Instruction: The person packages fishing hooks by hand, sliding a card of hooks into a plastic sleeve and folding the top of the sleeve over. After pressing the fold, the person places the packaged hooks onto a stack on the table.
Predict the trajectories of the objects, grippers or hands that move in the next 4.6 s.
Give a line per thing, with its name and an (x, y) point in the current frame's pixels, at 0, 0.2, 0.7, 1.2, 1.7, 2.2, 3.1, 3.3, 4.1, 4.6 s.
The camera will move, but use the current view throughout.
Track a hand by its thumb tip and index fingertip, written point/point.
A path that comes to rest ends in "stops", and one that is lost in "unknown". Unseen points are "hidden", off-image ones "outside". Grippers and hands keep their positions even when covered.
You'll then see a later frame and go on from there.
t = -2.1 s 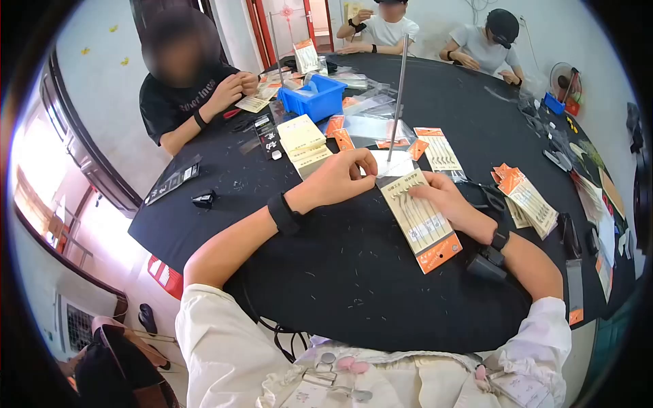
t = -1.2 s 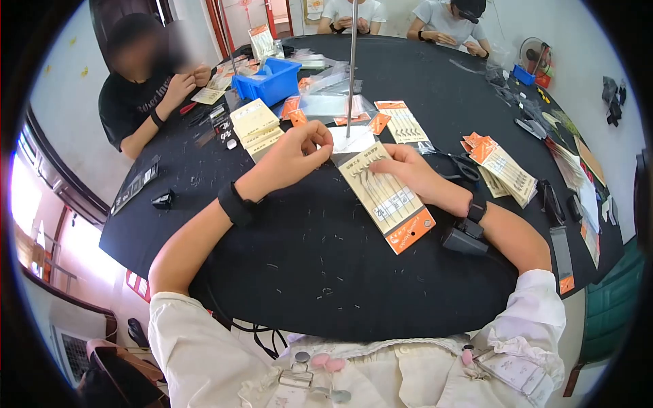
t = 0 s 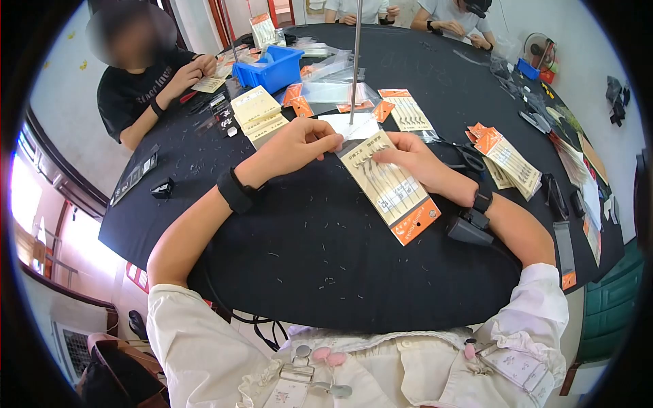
left hand: (341, 141)/(337, 149) (342, 141)/(336, 151) (326, 128)/(321, 134) (339, 147)/(334, 139) (332, 142)/(331, 138) (337, 150)/(332, 144) (332, 142)/(341, 137) (334, 144)/(343, 136) (338, 142)/(344, 140) (339, 150)/(338, 142)

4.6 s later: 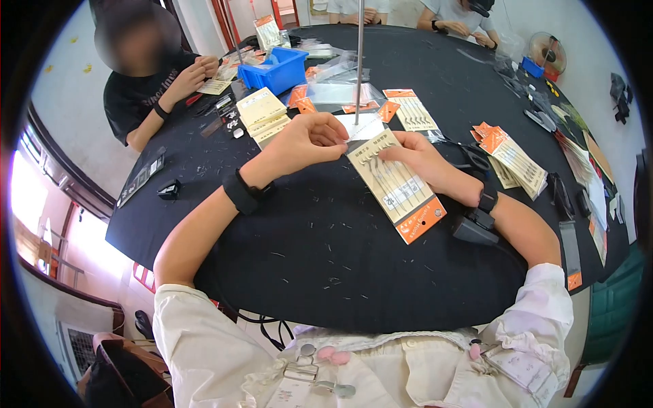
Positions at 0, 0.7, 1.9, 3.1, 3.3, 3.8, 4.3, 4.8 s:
left hand: (345, 151)/(343, 143) (338, 144)/(337, 141) (341, 141)/(338, 140) (338, 140)/(338, 136) (338, 137)/(339, 137) (336, 132)/(337, 132) (336, 131)/(337, 129) (339, 133)/(337, 137)

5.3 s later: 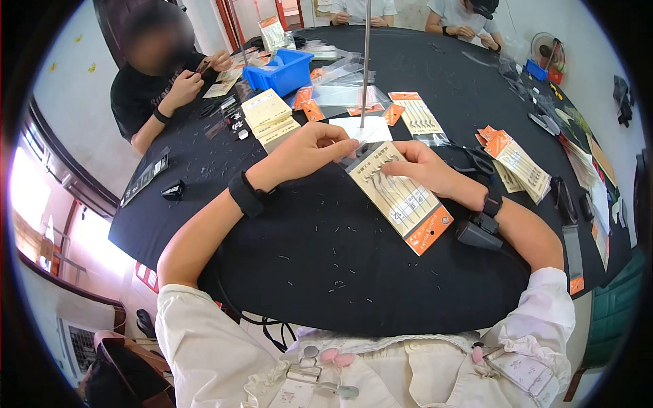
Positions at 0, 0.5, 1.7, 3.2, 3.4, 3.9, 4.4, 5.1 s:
left hand: (354, 148)/(353, 155) (352, 147)/(349, 151) (349, 141)/(346, 148) (348, 148)/(345, 147) (349, 142)/(346, 146) (342, 136)/(346, 125) (345, 146)/(345, 138) (343, 137)/(343, 135)
right hand: (382, 168)/(369, 163) (386, 160)/(373, 155) (388, 156)/(377, 153) unknown

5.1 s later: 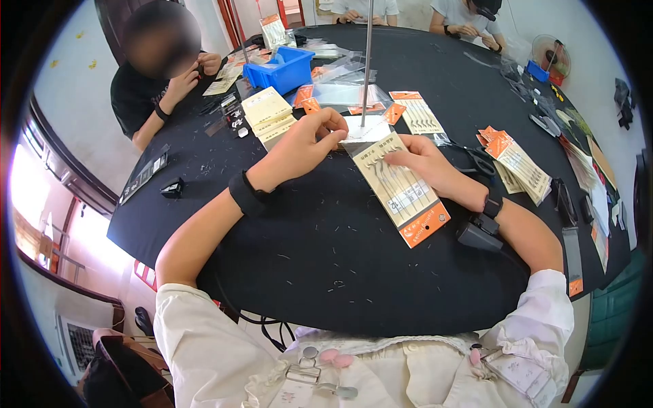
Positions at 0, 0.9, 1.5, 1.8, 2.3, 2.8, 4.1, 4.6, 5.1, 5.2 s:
left hand: (343, 136)/(344, 134) (345, 141)/(344, 136) (344, 138)/(341, 143) (350, 139)/(345, 150) (357, 144)/(350, 155) (351, 143)/(345, 150) (352, 147)/(344, 155) (343, 136)/(341, 133) (350, 147)/(347, 142) (349, 146)/(349, 140)

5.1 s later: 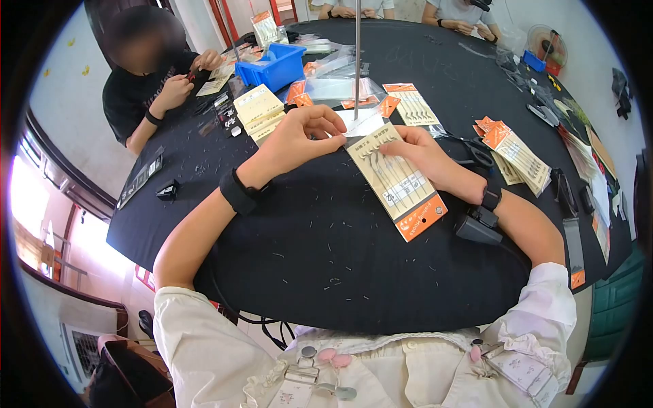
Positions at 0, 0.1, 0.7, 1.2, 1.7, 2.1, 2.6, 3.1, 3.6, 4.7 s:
left hand: (342, 142)/(339, 136) (342, 141)/(341, 135) (339, 141)/(348, 133) (342, 142)/(350, 136) (340, 140)/(341, 132) (334, 136)/(334, 134) (335, 133)/(334, 131) (337, 140)/(339, 134) (335, 137)/(338, 132) (330, 129)/(332, 127)

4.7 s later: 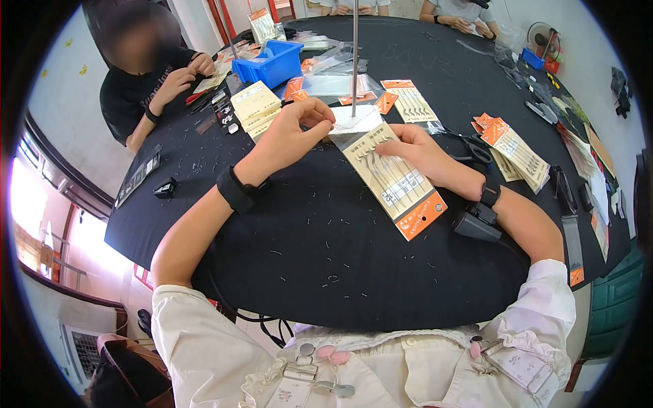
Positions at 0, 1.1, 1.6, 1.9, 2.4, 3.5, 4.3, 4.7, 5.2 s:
left hand: (328, 126)/(330, 123) (330, 119)/(332, 123) (338, 129)/(339, 138) (343, 139)/(340, 146) (344, 138)/(339, 146) (337, 131)/(334, 137) (335, 125)/(334, 133) (344, 137)/(341, 145) (338, 130)/(337, 137)

